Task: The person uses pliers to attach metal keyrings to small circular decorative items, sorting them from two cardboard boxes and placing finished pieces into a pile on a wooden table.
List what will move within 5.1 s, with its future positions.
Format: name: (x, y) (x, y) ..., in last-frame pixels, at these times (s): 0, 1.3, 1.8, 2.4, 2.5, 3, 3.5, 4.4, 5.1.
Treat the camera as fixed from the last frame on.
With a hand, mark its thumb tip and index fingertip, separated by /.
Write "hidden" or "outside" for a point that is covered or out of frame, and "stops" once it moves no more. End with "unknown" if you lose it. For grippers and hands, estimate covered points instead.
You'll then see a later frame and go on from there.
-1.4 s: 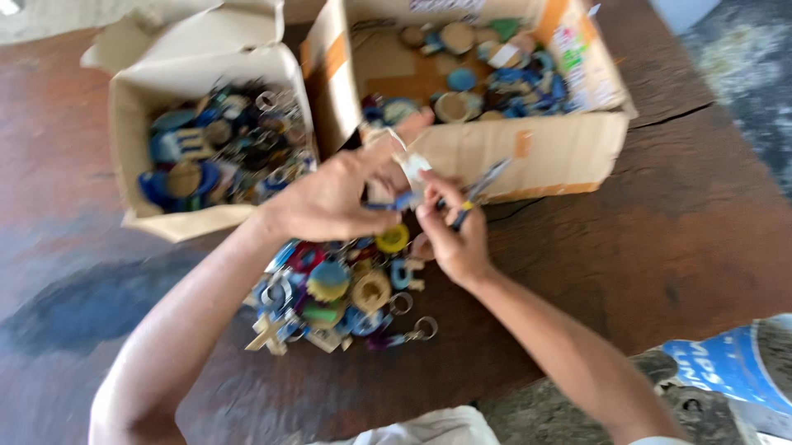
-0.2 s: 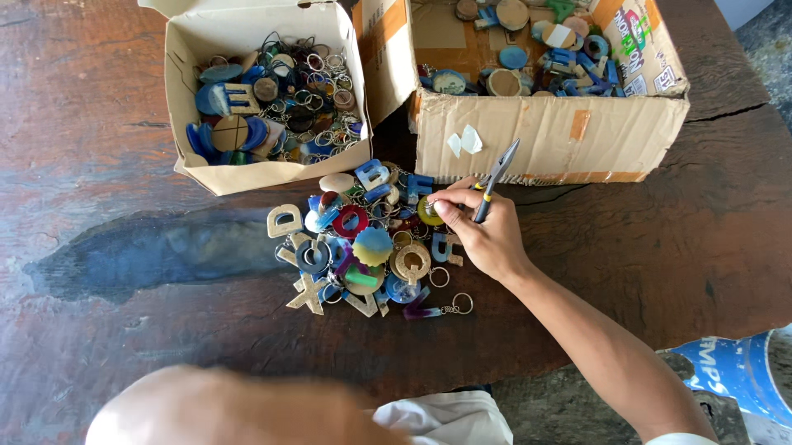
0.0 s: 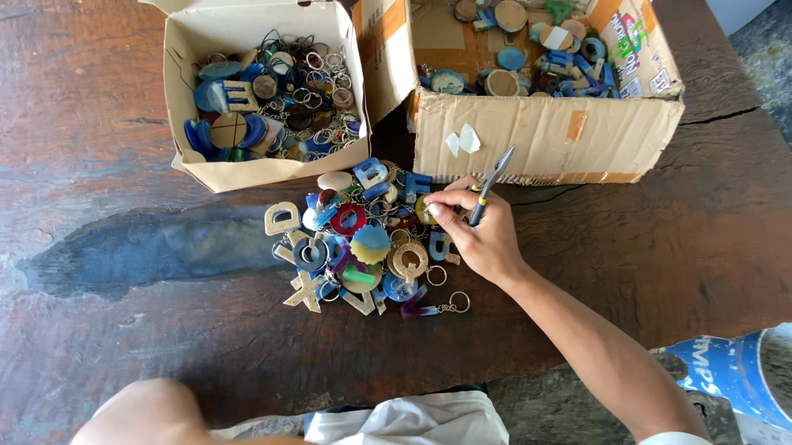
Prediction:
yellow and black needle-nose pliers: (488, 185) (496, 195) (445, 206) (437, 209) (435, 212) (434, 217) (429, 221) (434, 226) (434, 231)
blue resin ring-shaped charm: hidden (404, 220) (372, 193) (370, 191) (369, 193) (376, 202) (372, 209) (393, 207) (403, 215)
metal keyring with chain: hidden (421, 212) (409, 193) (406, 205) (405, 206) hidden hidden (409, 227) (406, 244)
left hand: (388, 337)/(424, 319) (419, 218)/(425, 210) (408, 191)/(419, 181) (413, 186)/(417, 178) (409, 187)/(415, 180) (408, 190)/(414, 193) (397, 201)/(389, 217) (396, 212)/(415, 192) (399, 219)/(415, 200)
right hand: (431, 203)/(428, 199) (430, 215)/(431, 217) (432, 223)/(418, 184) (441, 231)/(415, 223) (439, 234)/(412, 220) (441, 234)/(430, 247) (444, 233)/(448, 252) (442, 229)/(447, 251) (442, 237)/(442, 257)

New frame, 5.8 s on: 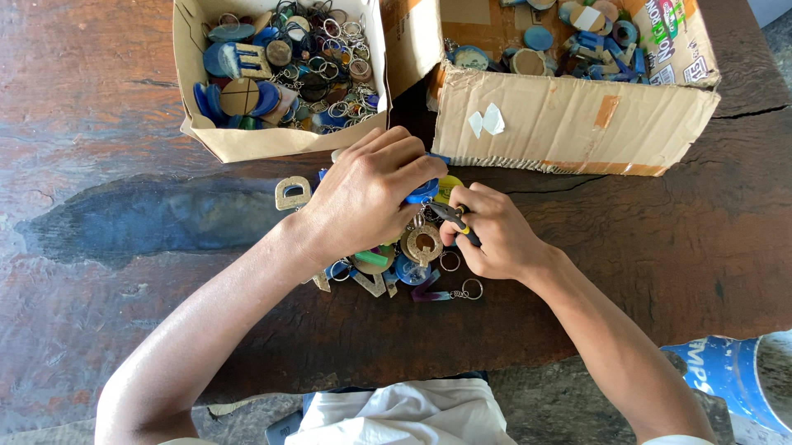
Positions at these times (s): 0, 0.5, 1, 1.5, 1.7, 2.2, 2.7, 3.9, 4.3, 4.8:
yellow and black needle-nose pliers: (452, 218) (457, 207) (465, 192) (461, 198) (460, 199) (461, 205) (480, 194) (482, 182) stops
blue resin ring-shaped charm: (422, 192) (419, 184) (436, 184) (443, 195) (441, 197) (442, 193) (436, 194) (444, 214) stops
metal keyring with chain: (422, 222) (430, 207) (402, 183) (402, 192) (405, 194) (405, 192) hidden hidden hidden hidden
left hand: (413, 192)/(440, 172) (418, 183)/(429, 157) (432, 174)/(448, 166) (433, 182)/(444, 177) (436, 186)/(446, 179) (431, 187)/(440, 182) (427, 184)/(428, 186) (327, 48)/(327, 55) (347, 53)/(350, 60) (357, 108)/(361, 103)
right hand: (461, 227)/(459, 245) (464, 219)/(454, 236) (475, 200)/(463, 216) (466, 211)/(467, 215) (465, 216)/(453, 189) (458, 226)/(445, 223) (461, 216)/(438, 186) (456, 199)/(441, 175) stops

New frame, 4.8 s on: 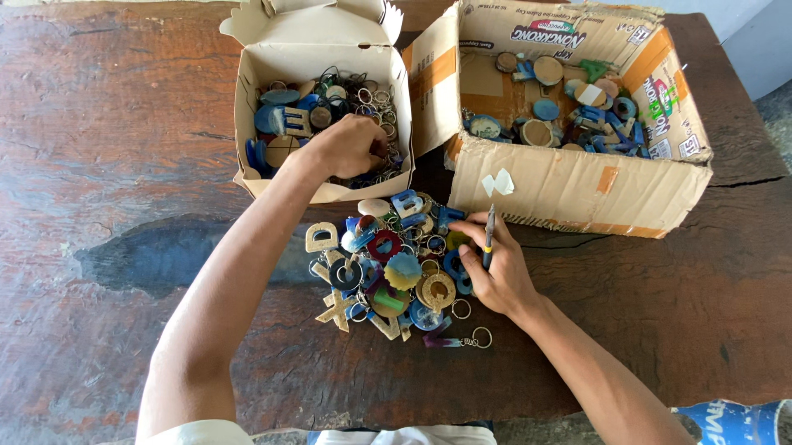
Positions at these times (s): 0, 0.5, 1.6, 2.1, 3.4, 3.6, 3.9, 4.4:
yellow and black needle-nose pliers: (489, 234) (489, 231) (464, 269) (466, 260) (533, 244) (534, 243) (525, 221) (520, 222)
metal keyring with chain: hidden (381, 107) (612, 95) (630, 84) (474, 241) (470, 237) (455, 223) (452, 235)
small light blue resin charm: hidden hidden hidden hidden (451, 296) (445, 295) (466, 267) (464, 272)
left hand: (380, 162)/(385, 157) (388, 91)/(399, 96) (553, 108)/(631, 88) (564, 103)/(651, 72) (453, 288)/(515, 217) (440, 283)/(498, 224) (431, 267)/(474, 207) (453, 254)/(465, 236)
right hand: (466, 245)/(452, 226) (463, 245)/(453, 227) (442, 271)/(442, 245) (447, 264)/(442, 234) (460, 261)/(458, 247) (463, 254)/(461, 244) (466, 250)/(461, 251) (462, 255)/(457, 253)

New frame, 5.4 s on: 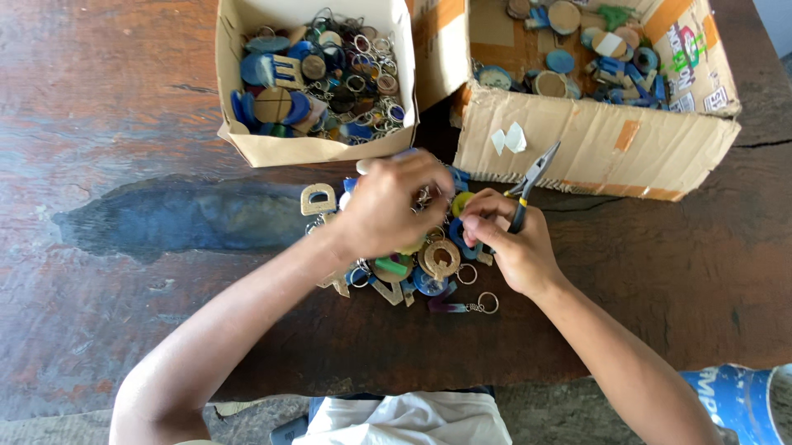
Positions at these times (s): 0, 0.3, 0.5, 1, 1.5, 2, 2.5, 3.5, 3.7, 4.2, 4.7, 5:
yellow and black needle-nose pliers: (528, 184) (524, 189) (520, 187) (518, 185) (519, 185) (545, 182) (544, 182) (546, 193) (546, 193) (507, 201) (486, 203) (479, 205)
small light blue resin charm: (470, 235) hidden hidden hidden hidden (492, 208) (485, 212) (474, 233) (473, 236) hidden hidden hidden
left hand: (444, 203)/(451, 196) (356, 133)/(359, 122) (355, 98)/(363, 88) (380, 100)/(380, 106) (396, 100)/(402, 101) (489, 196)/(494, 192) (489, 199)/(493, 198) (467, 208)/(462, 209) (462, 210)/(460, 211) (472, 184)/(470, 180) (476, 180)/(468, 176) (472, 179)/(465, 174)
right hand: (466, 224)/(464, 225) (462, 227)/(458, 228) (458, 230)/(454, 226) (461, 229)/(455, 227) (464, 227)/(454, 223) (479, 216)/(476, 203) (479, 223)/(475, 214) (470, 219)/(476, 210) (471, 218)/(475, 209) (487, 227)/(470, 191) (482, 236)/(465, 218) (481, 236)/(456, 229)

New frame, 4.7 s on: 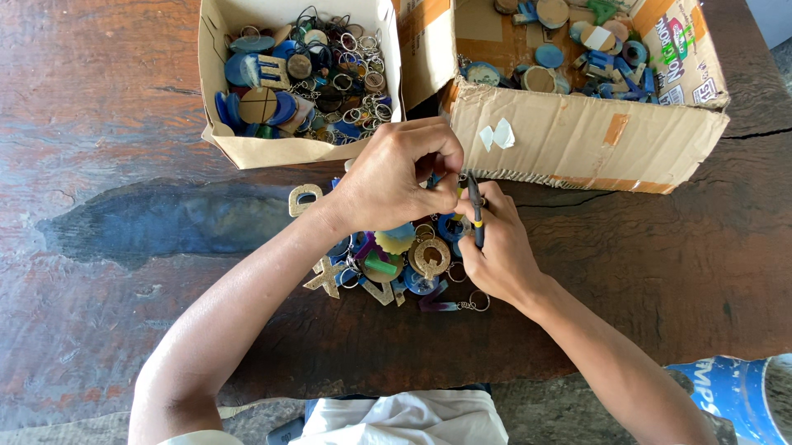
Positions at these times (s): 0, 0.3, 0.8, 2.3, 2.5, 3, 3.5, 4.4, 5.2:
yellow and black needle-nose pliers: (474, 201) (468, 203) (466, 203) (472, 206) (480, 204) (451, 237) (453, 249) (470, 232) (483, 204)
metal keyring with chain: hidden hidden (428, 173) (455, 196) (452, 208) (423, 237) hidden hidden hidden
left hand: (460, 179)/(453, 175) (457, 178)/(449, 173) (451, 174)/(448, 171) (455, 179)/(450, 181) (464, 176)/(460, 182) (432, 123)/(460, 140) (449, 205)/(495, 128) (457, 203)/(469, 129) (450, 191)/(459, 186)
right hand: (471, 234)/(453, 217) (471, 234)/(445, 228) (471, 231)/(453, 243) (480, 224)/(466, 238) (488, 211)/(476, 230) (459, 241)/(451, 262) (458, 267)/(455, 275) (460, 245)/(451, 253) (484, 208)/(479, 212)

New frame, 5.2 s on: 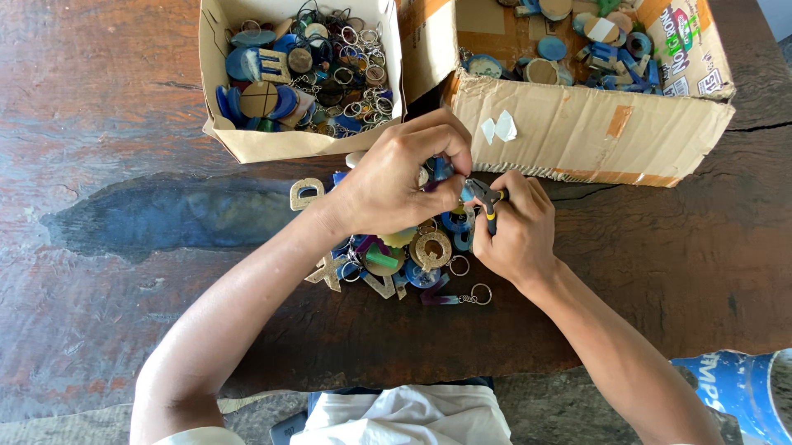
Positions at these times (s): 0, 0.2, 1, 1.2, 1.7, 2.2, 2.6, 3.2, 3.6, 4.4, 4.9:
yellow and black needle-nose pliers: (485, 197) (483, 197) (485, 193) (485, 190) (484, 192) (481, 201) (511, 175) (460, 217) (466, 208) (468, 199) (473, 199)
small light blue resin charm: (467, 193) (464, 194) (471, 186) (470, 185) (466, 182) (466, 186) (425, 186) hidden hidden hidden hidden
white resin and wood disc: hidden hidden hidden hidden hidden hidden hidden hidden hidden outside (374, 25)
left hand: (452, 182)/(461, 176) (444, 182)/(455, 179) (465, 176)/(471, 174) (468, 171)/(468, 170) (456, 167)/(459, 168) (460, 172)/(456, 165) (432, 190)/(433, 188) (516, 47)/(522, 50) (541, 41)/(597, 8) outside/(572, 4) (368, 57)/outside
right hand: (487, 201)/(481, 204) (487, 204)/(494, 214) (489, 210)/(487, 195) (489, 208)/(491, 198) (489, 208)/(474, 217) (471, 229)/(444, 221) (479, 206)/(461, 185) (455, 221)/(444, 203) (462, 215)/(466, 217) (457, 201)/(436, 194) (454, 212)/(437, 194)

